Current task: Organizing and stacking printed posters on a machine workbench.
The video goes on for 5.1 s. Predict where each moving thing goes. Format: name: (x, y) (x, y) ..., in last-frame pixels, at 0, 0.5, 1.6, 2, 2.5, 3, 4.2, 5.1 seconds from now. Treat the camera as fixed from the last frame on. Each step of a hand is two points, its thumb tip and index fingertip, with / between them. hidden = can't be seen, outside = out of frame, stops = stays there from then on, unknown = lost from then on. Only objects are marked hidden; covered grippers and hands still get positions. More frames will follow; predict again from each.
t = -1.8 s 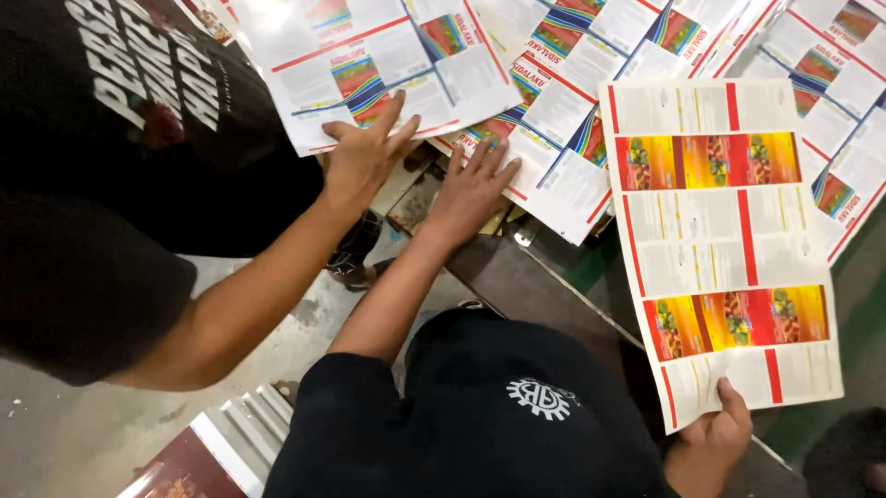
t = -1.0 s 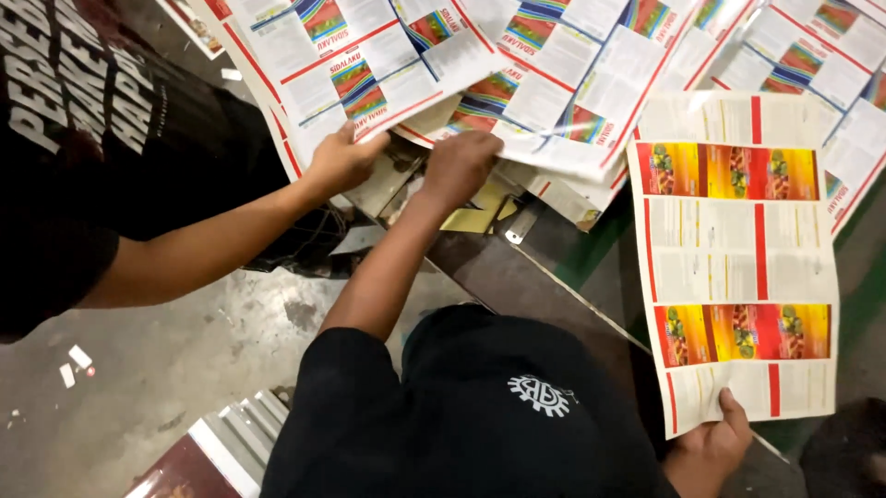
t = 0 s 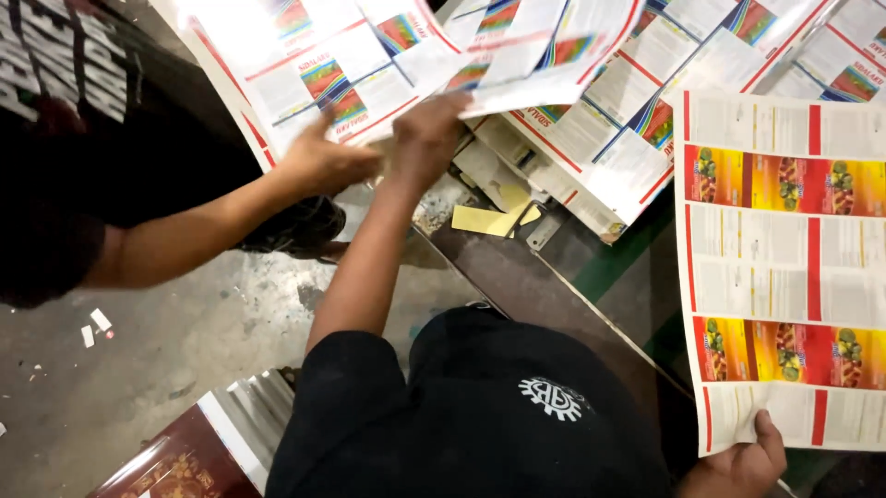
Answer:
yellow and red printed sheet: (792, 270) (802, 280) (741, 185) (715, 179) (813, 276) (834, 315) (829, 317) (816, 316)
white Sidalaku label sheet: (533, 48) (494, 50) hidden hidden hidden hidden hidden hidden
black control knob: hidden hidden (578, 89) (578, 89) (521, 105) (516, 102) (513, 98) (509, 102)
left hand: (452, 111)/(460, 94) (488, 134)/(498, 101) (583, 203)/(576, 206) (489, 121)/(487, 118) (449, 106)/(437, 92) (449, 93)/(436, 85) (447, 94)/(441, 78) (443, 93)/(437, 76)
right hand: (763, 414)/(754, 376) (765, 416)/(765, 382) (750, 344)/(744, 332) (710, 342)/(700, 331) (732, 435)/(731, 428) (735, 462)/(734, 455) (732, 463)/(730, 454) (725, 459)/(729, 452)

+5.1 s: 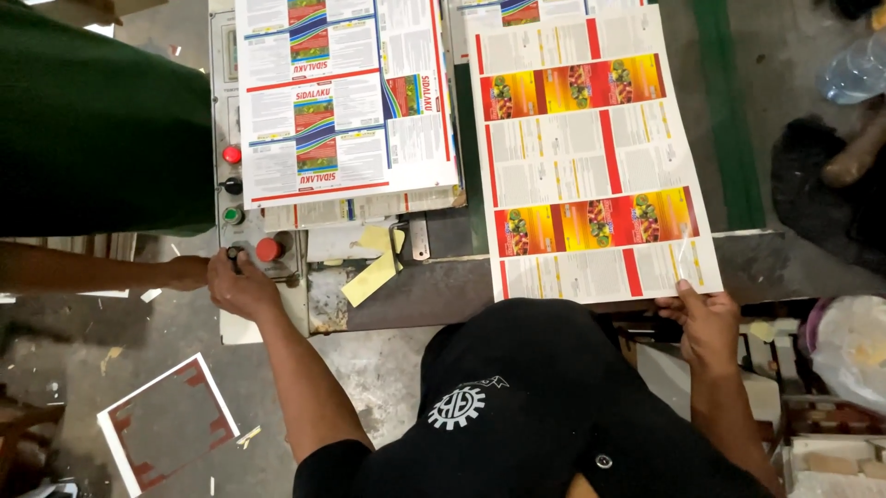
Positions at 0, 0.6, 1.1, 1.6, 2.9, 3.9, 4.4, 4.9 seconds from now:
yellow and red printed sheet: (584, 156) (575, 158) (580, 146) (615, 113) (567, 52) outside stops
black control knob: (234, 255) (234, 254) (236, 252) (235, 251) (224, 280) (221, 289) (235, 270) (252, 246)
left hand: (242, 255)/(224, 250) (243, 254)/(226, 248) (242, 252)/(226, 246) (237, 253)/(220, 245) (236, 270)/(210, 270) (230, 271)/(216, 272) (266, 241)/(233, 235) (356, 216)/(344, 188)
right hand: (681, 283)/(680, 274) (680, 282)/(677, 273) (661, 264)/(659, 257) (649, 224)/(645, 218) (625, 150)/(622, 146) (582, 226)/(587, 205) (576, 228)/(578, 208) (575, 232)/(572, 216)

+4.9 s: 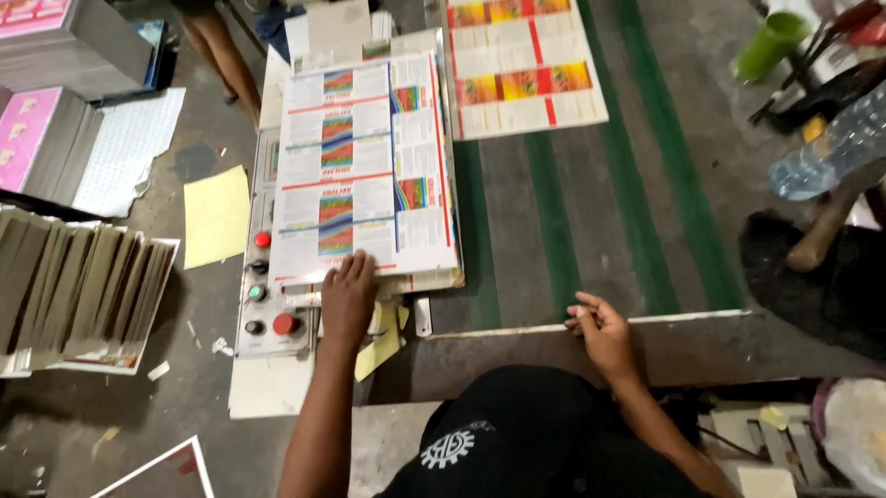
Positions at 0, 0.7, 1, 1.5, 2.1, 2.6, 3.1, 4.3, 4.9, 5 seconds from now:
white Sidalaku label sheet: (360, 163) (398, 161) (412, 158) (533, 163) (580, 147) (556, 101) (578, 41) stops
white Sidalaku label sheet: hidden hidden hidden (384, 169) (370, 164) (357, 166) (442, 141) (588, 180) (606, 113) (606, 113)
white Sidalaku label sheet: hidden hidden hidden hidden (452, 138) (452, 138) (452, 138) (452, 138) (410, 155) (410, 156)
left hand: (376, 285)/(369, 260) (376, 253)/(374, 248) (375, 234)/(375, 230) (502, 272)/(499, 253) (383, 270)/(385, 258) (375, 278)/(376, 267) (476, 269)/(476, 254) (413, 259)/(417, 253) (416, 258)/(410, 257) (413, 259)/(407, 258)
right hand: (579, 311)/(577, 296) (551, 318)/(543, 303) (528, 307)/(518, 294) (577, 260)/(571, 251) (623, 239)/(620, 233) (595, 175)/(590, 177) (530, 272)/(524, 254) (649, 307)/(646, 300) (641, 271)/(641, 262) (637, 286)/(638, 275)

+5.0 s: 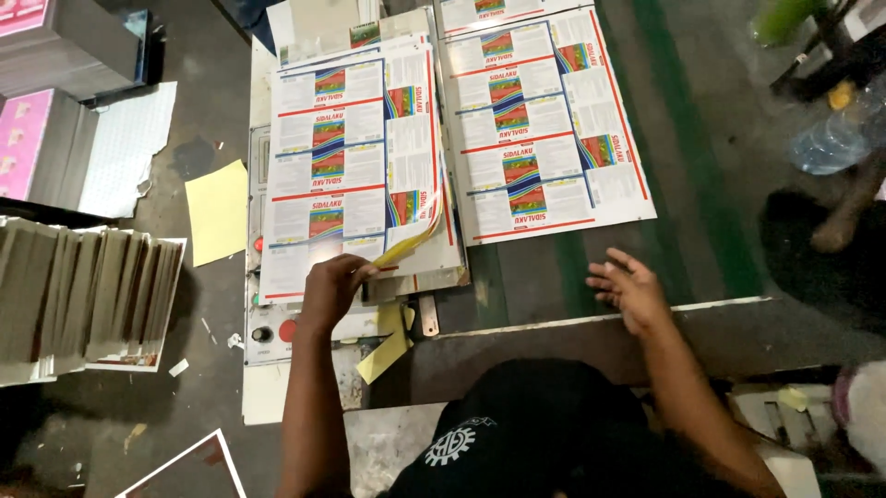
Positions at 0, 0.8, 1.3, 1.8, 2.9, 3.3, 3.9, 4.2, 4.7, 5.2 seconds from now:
white Sidalaku label sheet: (349, 166) (411, 187) (505, 200) (557, 204) (531, 131) stops
white Sidalaku label sheet: hidden (278, 199) (278, 199) (278, 199) (278, 199) (361, 178) (469, 218) (533, 208) (568, 221) (553, 203)
white Sidalaku label sheet: hidden hidden hidden hidden hidden hidden (322, 173) (322, 173) (322, 173) (361, 159)
black control knob: (262, 335) (262, 335) (262, 335) (252, 315) (250, 322) stops
left hand: (374, 269)/(369, 267) (487, 297)/(484, 280) (243, 329)/(232, 327) (265, 314)/(251, 320) (406, 286)/(380, 246) (407, 267)/(405, 256) (448, 277)/(444, 258) (406, 276)/(371, 239) (379, 263)/(378, 256) (375, 256)/(377, 255)
right hand: (610, 264)/(610, 251) (513, 282)/(504, 276) (624, 296)/(621, 285) (675, 316)/(673, 305) (633, 256)/(639, 245) (580, 289)/(574, 275) (584, 280)/(580, 275) (637, 298)/(636, 286) (671, 324)/(671, 314) (639, 297)/(637, 287)

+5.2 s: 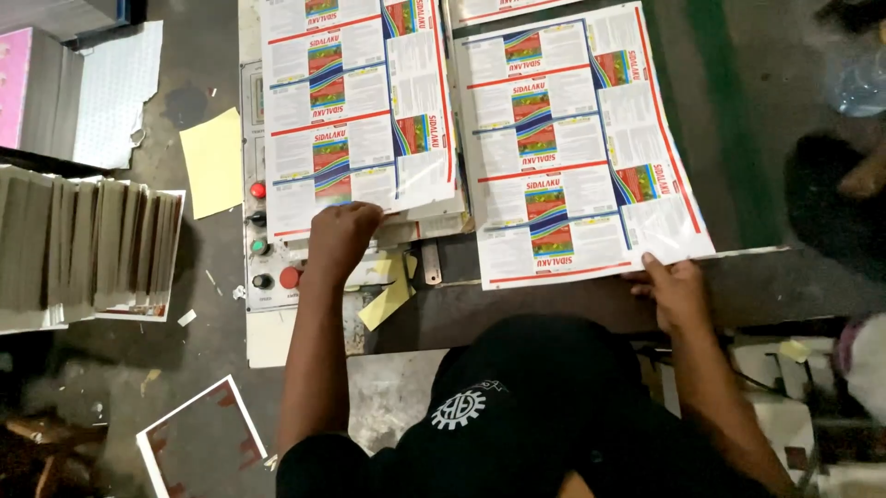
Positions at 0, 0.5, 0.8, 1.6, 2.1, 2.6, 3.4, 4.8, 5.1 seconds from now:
white Sidalaku label sheet: (574, 145) outside outside outside outside outside outside hidden hidden
white Sidalaku label sheet: (354, 104) (334, 107) (326, 88) (432, 166) (554, 166) (551, 168) (470, 32) stops
white Sidalaku label sheet: hidden hidden hidden (244, 132) (244, 132) (290, 105) (237, 122) (570, 189) (566, 188)
white Sidalaku label sheet: hidden hidden hidden hidden hidden hidden hidden (323, 137) (358, 166)
left hand: (374, 218)/(376, 216) (356, 211)/(353, 211) (296, 174)/(296, 176) (476, 257)/(471, 236) (372, 235)/(368, 207) (353, 210)/(355, 206) (369, 223)/(368, 209) (376, 238)/(375, 233) (394, 248)/(389, 248)
right hand: (647, 258)/(644, 248) (630, 240)/(633, 224) (608, 253)/(608, 235) (571, 241)/(566, 235) (664, 274)/(666, 260) (666, 282)/(664, 271) (620, 239)/(626, 225) (703, 278)/(705, 245) (694, 287)/(695, 274)

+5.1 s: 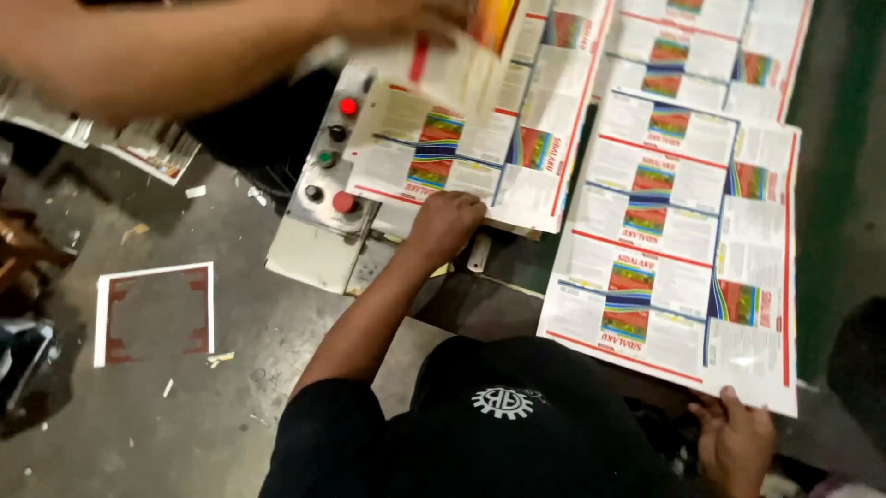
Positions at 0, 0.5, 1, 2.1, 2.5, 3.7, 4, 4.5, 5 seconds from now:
white Sidalaku label sheet: (671, 242) (674, 218) (687, 159) (732, 104) (732, 104) (732, 104) (732, 104) (732, 104) hidden
white Sidalaku label sheet: (485, 125) (542, 181) (565, 109) (555, 159) (608, 168) (708, 210) (699, 171) (670, 91) (670, 91)
white Sidalaku label sheet: hidden hidden hidden hidden hidden (498, 105) (488, 86) (489, 102) (510, 142)
left hand: (475, 219)/(472, 217) (480, 207)/(489, 200) (481, 206)/(485, 199) (561, 282)/(563, 256) (518, 233)/(501, 194) (471, 254)/(477, 201) (423, 203)/(441, 180) (440, 221)/(457, 198) (521, 271)/(526, 240)
right hand: (727, 388)/(732, 377) (695, 372)/(702, 361) (699, 294)/(701, 289) (622, 253)/(625, 234) (703, 289)/(712, 267) (732, 353)/(739, 340) (716, 305)/(718, 296) (700, 276)/(704, 264) (586, 252)/(580, 240)

